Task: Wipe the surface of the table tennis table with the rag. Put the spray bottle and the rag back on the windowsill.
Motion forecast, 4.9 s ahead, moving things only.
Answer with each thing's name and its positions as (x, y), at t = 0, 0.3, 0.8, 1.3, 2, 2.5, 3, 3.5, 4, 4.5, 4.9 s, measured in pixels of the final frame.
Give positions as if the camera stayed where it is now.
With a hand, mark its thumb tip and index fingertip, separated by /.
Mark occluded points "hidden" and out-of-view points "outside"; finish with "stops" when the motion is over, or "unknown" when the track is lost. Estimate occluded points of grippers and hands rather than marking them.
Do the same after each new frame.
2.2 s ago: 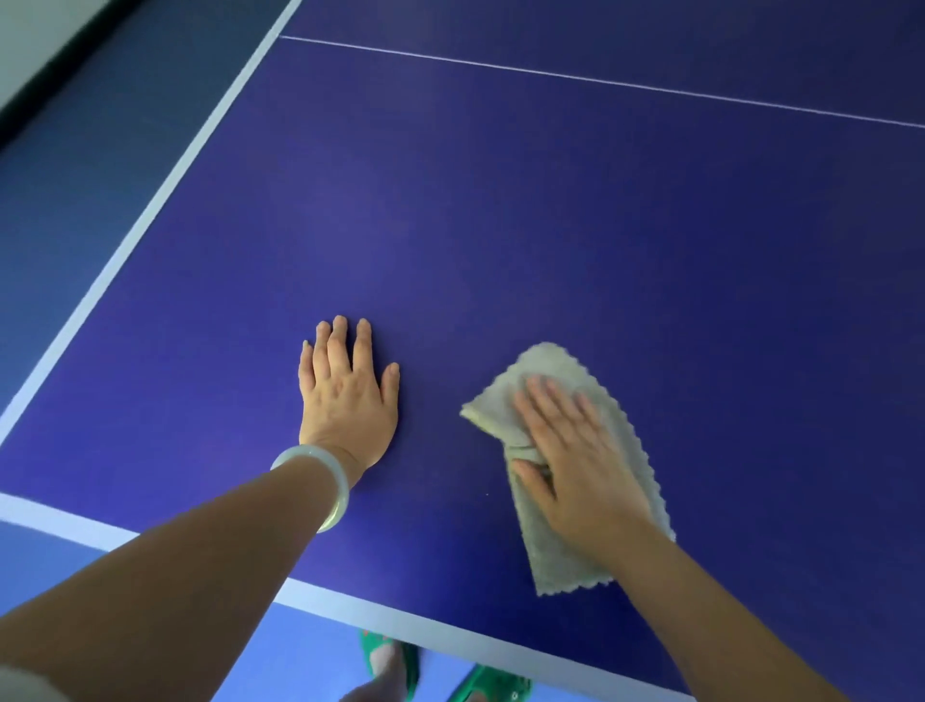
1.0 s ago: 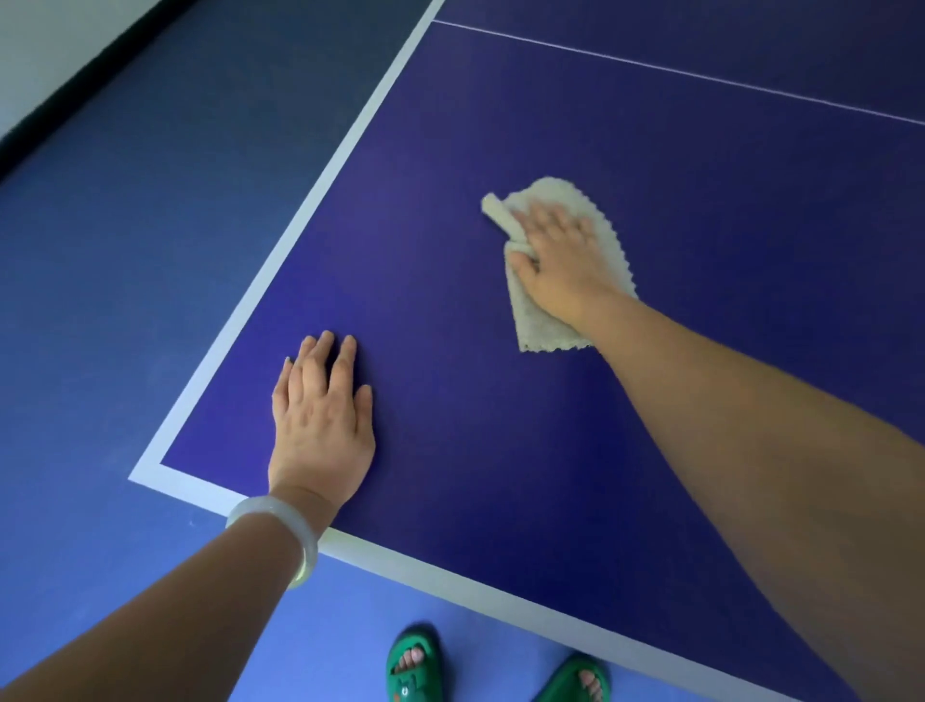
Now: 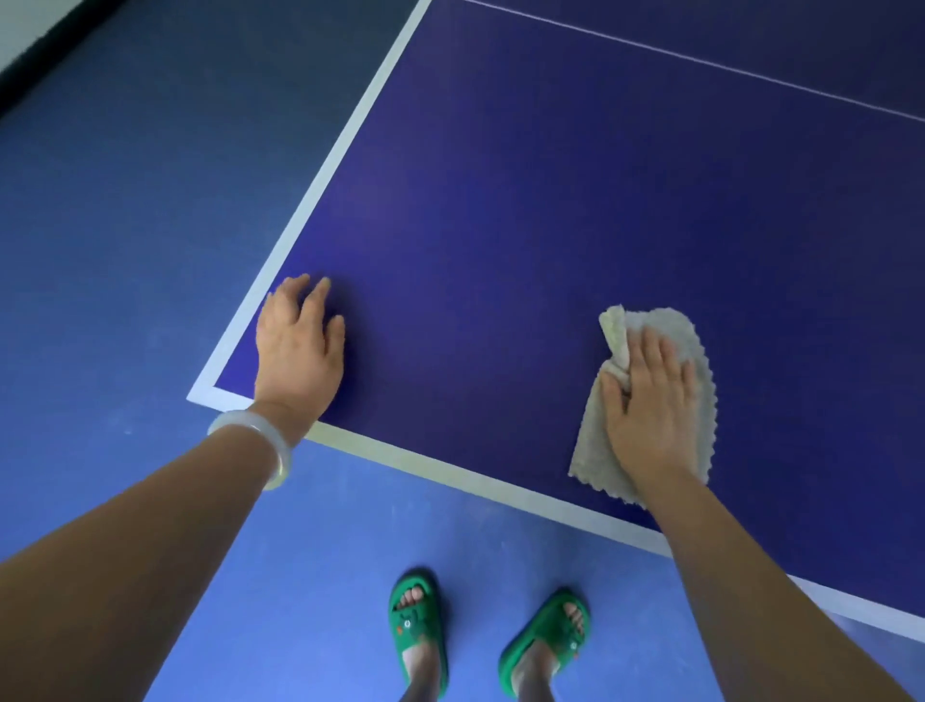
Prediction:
gray cleaning rag: (647, 405) (452, 406) (538, 296) (429, 121) (462, 316) (345, 403) (400, 208) (333, 300) (362, 423) (461, 632) (486, 651)
left hand: (332, 320)/(317, 291) (268, 320)/(229, 297) (233, 288)/(250, 338) (233, 295)/(255, 342) (227, 289)/(252, 324) (219, 312)/(258, 347) (222, 318)/(252, 358) (221, 316)/(247, 363) (227, 334)/(220, 342) (251, 484)/(219, 464) (456, 588)/(451, 587)
right hand: (616, 373)/(641, 334) (408, 390)/(429, 337) (504, 266)/(543, 235) (396, 108)/(396, 80) (421, 312)/(410, 267) (300, 404)/(295, 354) (359, 196)/(370, 158) (278, 292)/(287, 247) (336, 462)/(315, 413) (492, 598)/(481, 552) (498, 635)/(496, 586)

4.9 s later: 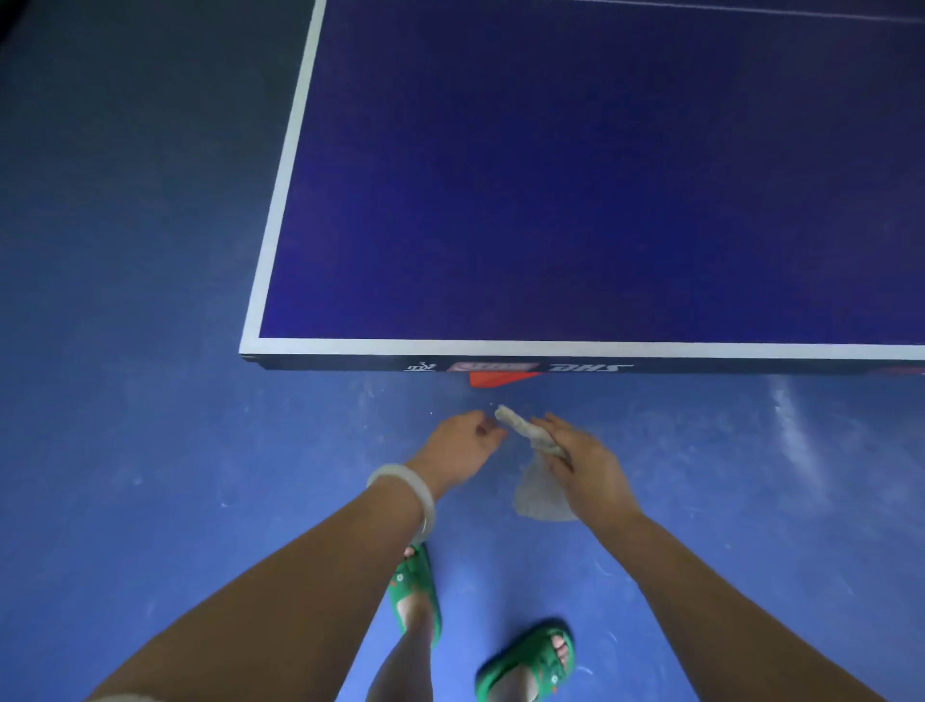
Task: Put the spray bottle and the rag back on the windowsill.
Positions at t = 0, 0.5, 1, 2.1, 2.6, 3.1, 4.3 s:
gray cleaning rag: (539, 466) (627, 485) (691, 530) (705, 514) (722, 527) (737, 544) (785, 492)
left hand: (503, 430)/(498, 437) (620, 471)/(629, 484) (658, 506)/(656, 492) (731, 527)/(732, 480) (739, 533)/(711, 489) (728, 503)/(715, 490) (757, 493)/(764, 470)
right hand: (544, 450)/(532, 422) (642, 514)/(660, 473) (699, 545)/(714, 544) (700, 526)/(686, 486) (715, 543)/(710, 497) (742, 548)/(754, 493) (758, 522)/(783, 502)

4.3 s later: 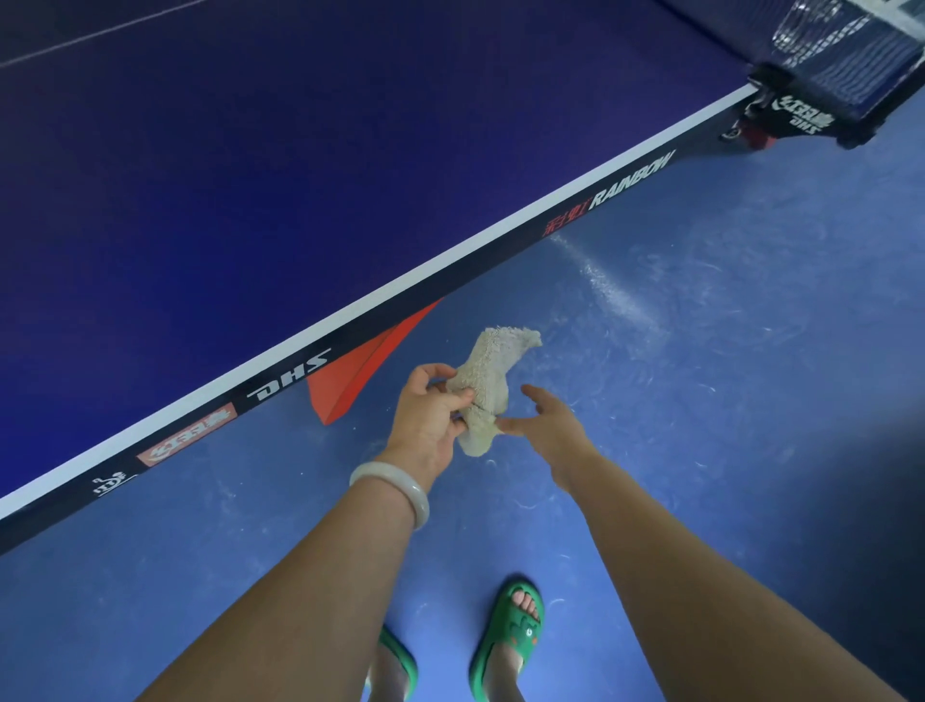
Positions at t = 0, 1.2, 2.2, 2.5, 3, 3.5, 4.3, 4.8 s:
gray cleaning rag: (487, 384) (515, 421) (527, 391) (513, 400) (551, 435) (727, 379) outside outside
left hand: (469, 398)/(459, 377) (476, 433)/(506, 392) (516, 382)/(535, 371) (502, 392)/(519, 379) (561, 432)/(568, 409) (709, 433)/(695, 356) (901, 247)/(888, 240) outside
right hand: (496, 418)/(525, 383) (527, 424)/(537, 386) (518, 411)/(528, 387) (534, 391)/(550, 355) (563, 400)/(543, 426) (705, 382)/(719, 379) outside outside

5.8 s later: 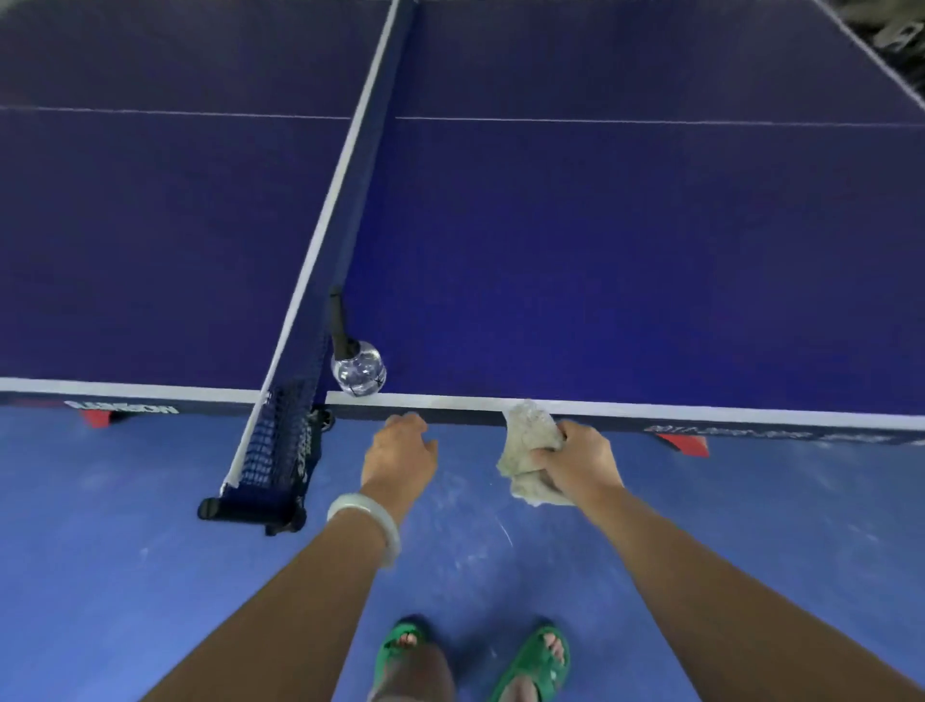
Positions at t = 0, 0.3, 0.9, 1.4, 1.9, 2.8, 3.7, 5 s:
gray cleaning rag: (532, 453) (493, 410) (448, 390) (509, 383) (699, 467) outside hidden hidden
clear spray bottle with black nozzle: (354, 358) (354, 358) (361, 357) (437, 378) (615, 431) outside hidden hidden
left hand: (427, 440)/(422, 433) (399, 403)/(345, 395) (383, 344)/(369, 342) (454, 364)/(438, 345) (632, 432)/(659, 408) outside unknown
right hand: (538, 455)/(542, 452) (490, 409)/(496, 396) (447, 387)/(452, 373) (512, 376)/(519, 362) (712, 470)/(713, 458) outside unknown

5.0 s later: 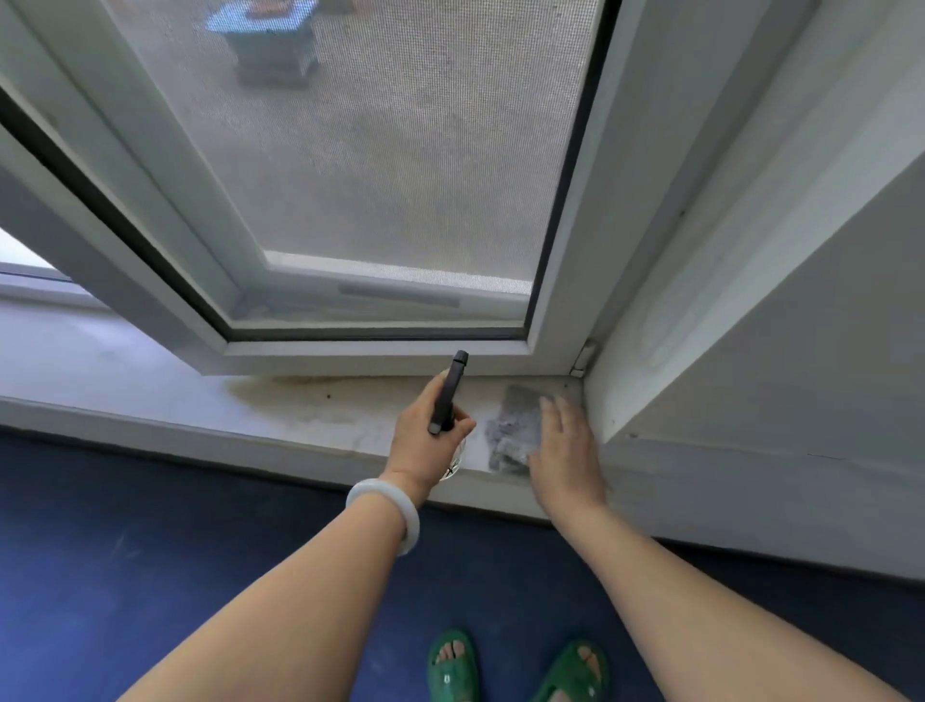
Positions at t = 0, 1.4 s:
left hand: (469, 421)/(466, 381) (494, 421)/(454, 377)
right hand: (539, 446)/(551, 395) (510, 433)/(532, 387)

